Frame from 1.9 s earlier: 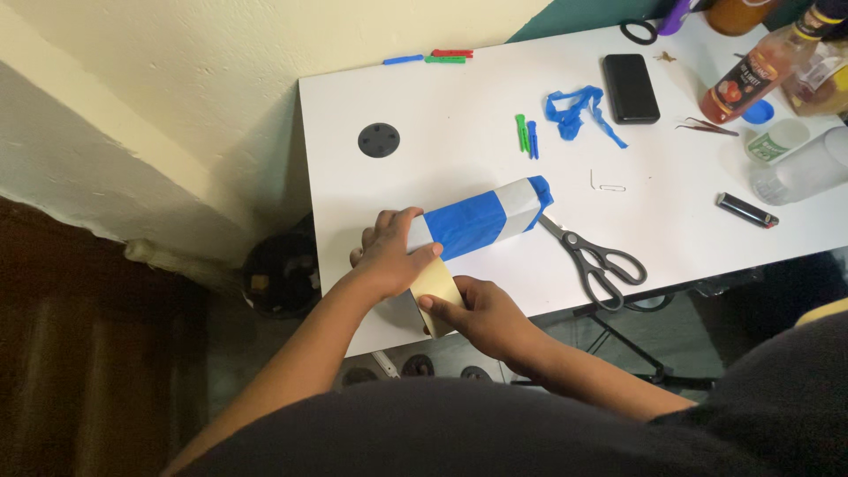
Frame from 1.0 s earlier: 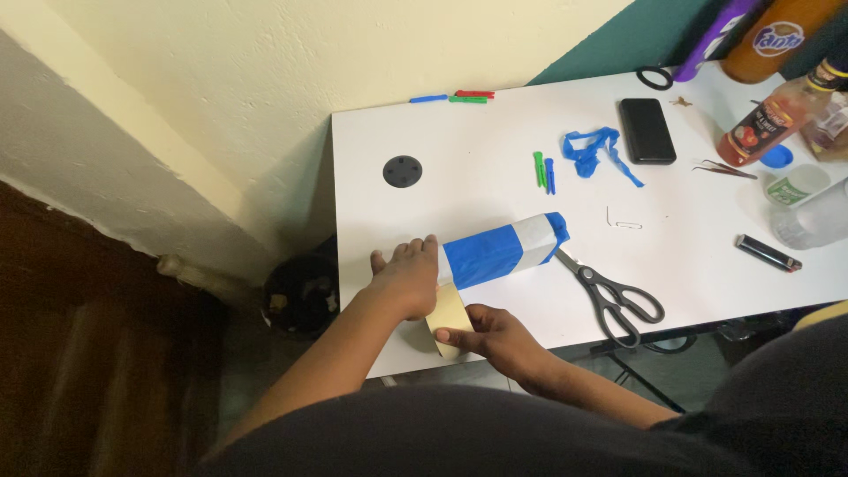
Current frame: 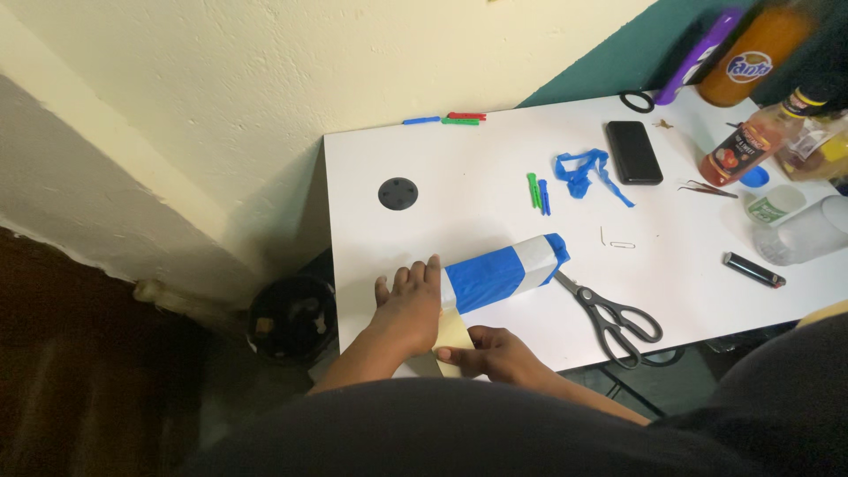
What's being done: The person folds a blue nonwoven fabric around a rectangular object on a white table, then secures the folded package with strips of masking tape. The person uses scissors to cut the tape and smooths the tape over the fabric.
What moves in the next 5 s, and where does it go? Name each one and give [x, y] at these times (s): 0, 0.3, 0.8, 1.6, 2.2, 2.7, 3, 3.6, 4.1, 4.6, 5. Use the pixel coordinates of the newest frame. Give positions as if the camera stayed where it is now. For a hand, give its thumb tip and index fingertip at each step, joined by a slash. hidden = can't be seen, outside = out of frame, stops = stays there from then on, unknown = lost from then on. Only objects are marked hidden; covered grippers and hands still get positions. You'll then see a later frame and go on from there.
blue fabric-wrapped package: [478, 278] [480, 281] [482, 282] [481, 282] [480, 278] [480, 277] [479, 277] [479, 276] [477, 272] [481, 290] [482, 302]
roll of masking tape: [452, 343] [454, 343] [456, 344] [458, 346] [457, 343] [456, 342] [457, 345] [457, 344] [463, 338] [474, 347] [460, 347]
left hand: [431, 318]/[430, 256] [428, 328]/[433, 258] [440, 350]/[433, 258] [450, 355]/[432, 259] [429, 331]/[434, 254] [440, 345]/[434, 254] [434, 339]/[433, 252] [432, 332]/[431, 257] [435, 308]/[433, 252] [445, 312]/[432, 291] [434, 315]/[420, 308]
right hand: [445, 351]/[449, 354] [444, 348]/[450, 359] [448, 348]/[453, 357] [452, 343]/[454, 354] [446, 344]/[453, 353] [448, 339]/[455, 353] [444, 339]/[457, 357] [443, 337]/[453, 353] [459, 370]/[473, 324] [462, 374]/[480, 320] [454, 381]/[468, 314]

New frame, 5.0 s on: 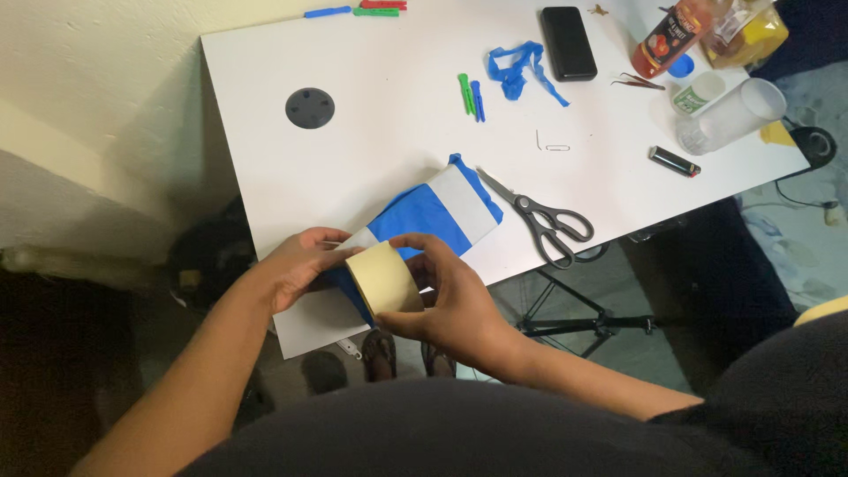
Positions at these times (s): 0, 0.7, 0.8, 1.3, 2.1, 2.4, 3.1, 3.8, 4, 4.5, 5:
blue fabric-wrapped package: [416, 229] [421, 231] [422, 232] [420, 232] [417, 232] [421, 233] [424, 233] [423, 232] [423, 233] [427, 242] [440, 253]
roll of masking tape: [384, 282] [383, 264] [382, 266] [384, 275] [395, 294] [403, 304] [417, 328] [417, 334] [417, 335] [415, 347] [408, 345]
left hand: [362, 249]/[350, 242] [355, 247]/[349, 231] [357, 246]/[348, 230] [363, 243]/[339, 235] [364, 245]/[335, 231] [366, 244]/[335, 229] [370, 239]/[337, 224] [373, 237]/[341, 224] [370, 244]/[340, 230] [428, 318]/[385, 211] [403, 309]/[404, 216]
right hand: [379, 319]/[392, 245] [386, 263]/[389, 241] [386, 263]/[387, 241] [383, 270]/[385, 248] [393, 286]/[397, 270] [402, 292]/[405, 278] [413, 317]/[412, 309] [416, 317]/[414, 322] [414, 316]/[409, 321] [413, 333]/[410, 335] [407, 339]/[400, 340]

